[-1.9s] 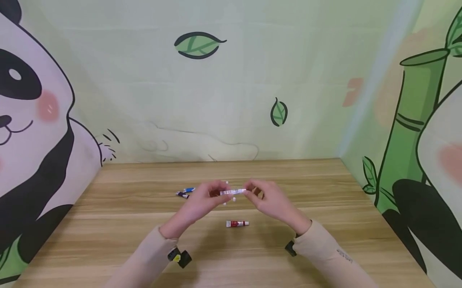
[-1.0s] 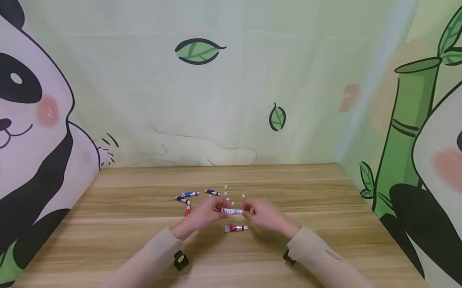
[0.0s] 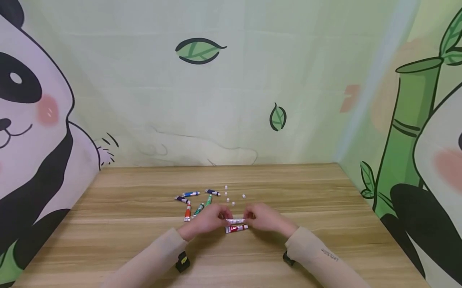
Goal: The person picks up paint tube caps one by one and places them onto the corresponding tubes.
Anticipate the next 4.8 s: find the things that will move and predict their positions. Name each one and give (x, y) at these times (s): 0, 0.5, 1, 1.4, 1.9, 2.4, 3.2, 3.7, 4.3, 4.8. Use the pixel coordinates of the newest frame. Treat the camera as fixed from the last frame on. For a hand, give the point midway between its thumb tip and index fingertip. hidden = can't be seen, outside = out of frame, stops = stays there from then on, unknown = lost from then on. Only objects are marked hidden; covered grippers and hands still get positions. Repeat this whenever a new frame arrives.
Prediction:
left hand: (229, 216) (229, 216) (228, 215) (219, 212) (199, 203) (188, 204) (191, 208) (188, 211) stops
right hand: (241, 215) (241, 216) (241, 215) (246, 212) (256, 208) (258, 204) (251, 192) (241, 191) stops

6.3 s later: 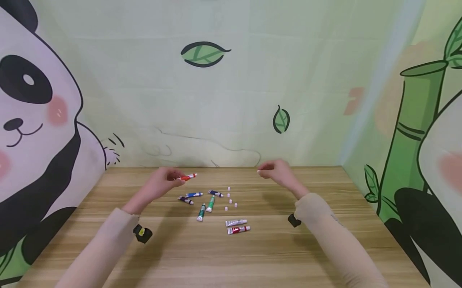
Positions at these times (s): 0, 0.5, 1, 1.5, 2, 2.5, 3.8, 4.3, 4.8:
orange paint tube: (187, 178) (193, 166) (207, 169) (222, 174) (223, 178) (225, 180) (230, 181) stops
small white tube cap: (258, 171) (260, 163) (252, 168) (247, 173) (238, 177) (239, 178) (243, 181) stops
left hand: (186, 177) (191, 167) (204, 169) (218, 174) (219, 178) (221, 180) (226, 181) stops
right hand: (254, 169) (255, 161) (247, 166) (243, 172) (236, 175) (236, 176) (240, 177) (240, 181) (242, 180)

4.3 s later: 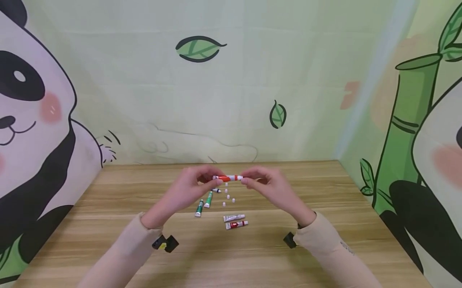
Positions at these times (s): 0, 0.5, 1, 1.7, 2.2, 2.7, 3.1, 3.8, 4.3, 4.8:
orange paint tube: (227, 178) (229, 178) (231, 178) (232, 180) (230, 182) (233, 190) (234, 199) (234, 209) (235, 214) (236, 214)
left hand: (222, 179) (225, 178) (227, 177) (227, 180) (227, 183) (228, 188) (228, 196) (228, 206) (228, 209) (228, 210)
right hand: (237, 177) (239, 176) (240, 177) (239, 178) (239, 181) (239, 187) (240, 195) (239, 203) (241, 207) (241, 207)

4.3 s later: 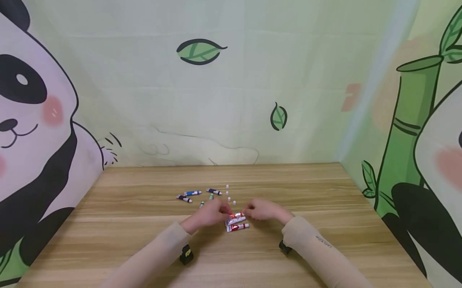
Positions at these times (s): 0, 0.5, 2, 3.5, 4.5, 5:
left hand: (229, 211) (229, 212) (200, 204) (197, 208) (198, 209) (196, 203)
right hand: (242, 209) (242, 209) (240, 203) (234, 198) (230, 200) (235, 193)

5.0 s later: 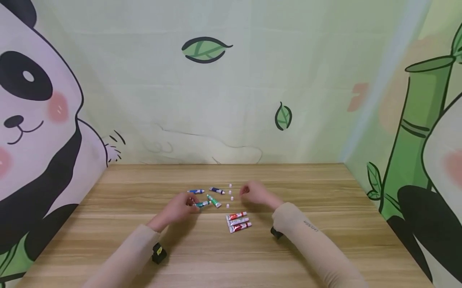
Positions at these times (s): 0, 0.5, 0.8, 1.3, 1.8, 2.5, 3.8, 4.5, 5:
dark green paint tube: (201, 205) (190, 179) (182, 167) (189, 158) (203, 157) (222, 163) (234, 167) (235, 168) (240, 169)
small white tube cap: hidden hidden hidden (266, 163) (265, 157) (251, 162) (249, 166) (249, 166) (254, 167)
left hand: (198, 202) (188, 178) (181, 167) (185, 160) (199, 160) (216, 164) (228, 167) (230, 169) (234, 171)
right hand: (238, 192) (250, 176) (256, 166) (261, 161) (260, 157) (247, 161) (245, 165) (246, 166) (250, 166)

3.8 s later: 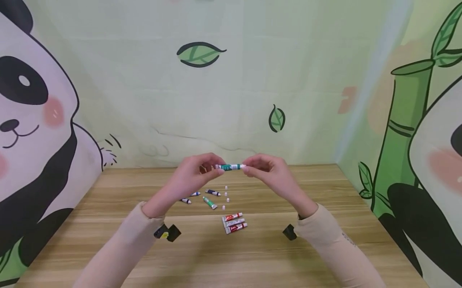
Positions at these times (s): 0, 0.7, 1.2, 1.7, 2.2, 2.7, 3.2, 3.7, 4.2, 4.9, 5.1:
dark green paint tube: (229, 167) (230, 168) (234, 170) (235, 171) (231, 172) (231, 172) (236, 174) (231, 172) (232, 172) (231, 175) (231, 179)
small white tube cap: (243, 166) (244, 167) (248, 168) (249, 170) (245, 172) (245, 171) (249, 173) (244, 171) (245, 171) (243, 173) (241, 177)
left hand: (223, 168) (225, 170) (229, 171) (228, 171) (224, 171) (226, 173) (230, 174) (225, 172) (225, 172) (225, 175) (225, 178)
right hand: (240, 166) (241, 167) (244, 167) (247, 166) (243, 171) (243, 171) (247, 172) (241, 169) (241, 171) (238, 173) (237, 176)

